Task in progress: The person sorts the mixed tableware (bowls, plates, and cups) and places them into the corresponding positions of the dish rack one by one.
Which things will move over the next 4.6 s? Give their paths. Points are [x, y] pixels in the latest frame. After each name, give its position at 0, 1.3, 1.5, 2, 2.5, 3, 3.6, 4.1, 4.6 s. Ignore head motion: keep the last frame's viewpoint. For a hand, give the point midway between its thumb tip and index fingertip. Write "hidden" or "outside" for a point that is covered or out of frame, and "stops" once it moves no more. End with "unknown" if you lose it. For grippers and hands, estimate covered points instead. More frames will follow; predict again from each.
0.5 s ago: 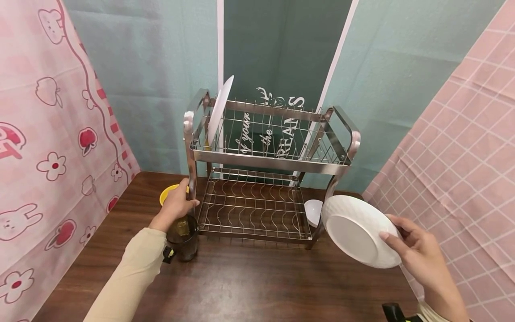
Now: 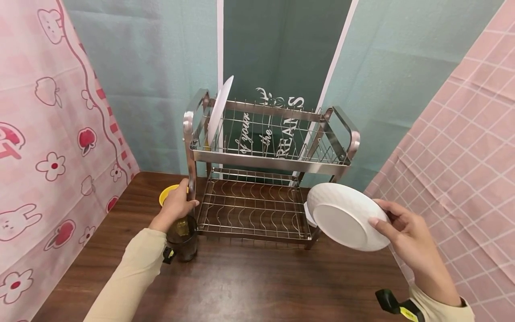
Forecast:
white deep plate: [348, 216] [321, 184] [317, 178] [300, 160] [283, 140] [271, 123] [266, 118] [258, 119] [256, 114]
right hand: [376, 214] [366, 190] [364, 183] [348, 165] [332, 145] [316, 125] [308, 117] [297, 113] [290, 104]

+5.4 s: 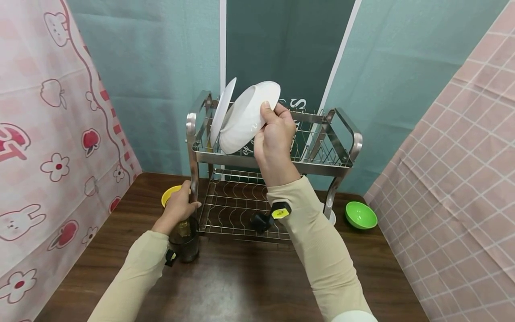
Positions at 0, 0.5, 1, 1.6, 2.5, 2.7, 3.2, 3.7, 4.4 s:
white deep plate: [248, 116] [242, 116] [242, 116] [243, 111] [245, 101] [243, 104] [240, 108] [237, 106] [230, 112]
right hand: [271, 98] [263, 90] [260, 88] [264, 80] [270, 70] [267, 73] [260, 80] [254, 80] [248, 86]

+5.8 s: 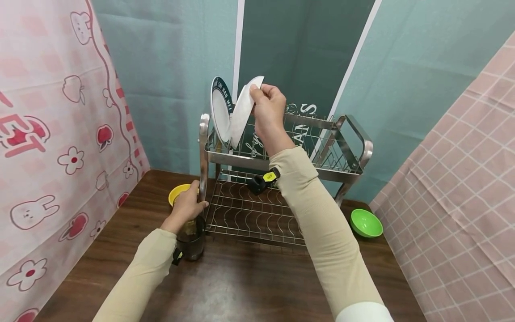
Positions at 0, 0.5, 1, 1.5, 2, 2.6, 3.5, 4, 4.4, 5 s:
right hand: [258, 83] [245, 84] [243, 89] [243, 92] [246, 102] [261, 122] [281, 138] [290, 148] [297, 154] [311, 157]

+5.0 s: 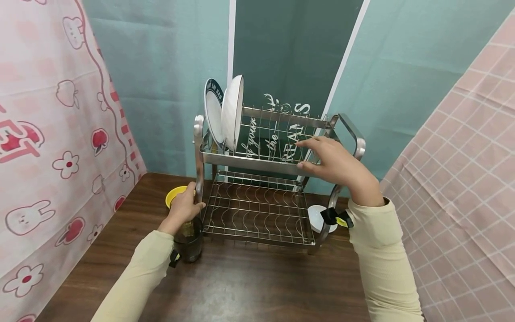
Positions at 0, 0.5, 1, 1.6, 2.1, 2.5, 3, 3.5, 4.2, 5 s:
right hand: [305, 156] [322, 159] [342, 162] [356, 168] [354, 183] [350, 192] [345, 200] [340, 205] stops

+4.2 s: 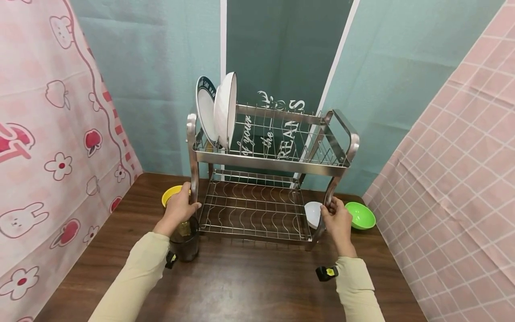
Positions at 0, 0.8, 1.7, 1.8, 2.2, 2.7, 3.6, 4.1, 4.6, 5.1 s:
smoky gray transparent cup: [186, 241] [186, 241] [186, 241] [186, 241] [186, 241] [186, 241] [183, 236] [182, 233] [176, 224] [182, 224]
left hand: [198, 199] [197, 195] [191, 211] [189, 213] [186, 219] [184, 225] [186, 231] [184, 229] [178, 221] [187, 221]

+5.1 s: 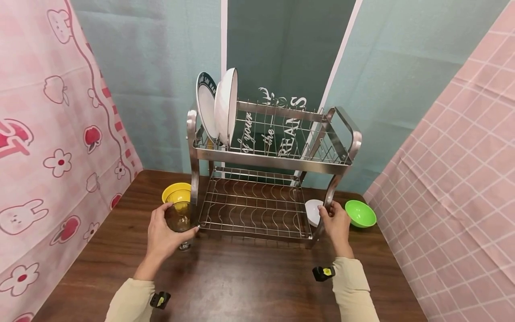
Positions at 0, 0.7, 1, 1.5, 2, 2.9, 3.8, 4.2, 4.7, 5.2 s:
smoky gray transparent cup: [182, 222] [197, 221] [203, 220] [212, 221] [221, 223] [239, 227] [245, 228] [244, 227] [245, 232] [246, 237]
left hand: [187, 219] [204, 218] [208, 216] [217, 217] [227, 219] [245, 224] [251, 224] [248, 223] [245, 231] [242, 237]
right hand: [331, 206] [331, 206] [333, 210] [318, 222] [290, 232] [261, 240] [249, 242] [251, 242] [258, 241] [258, 242]

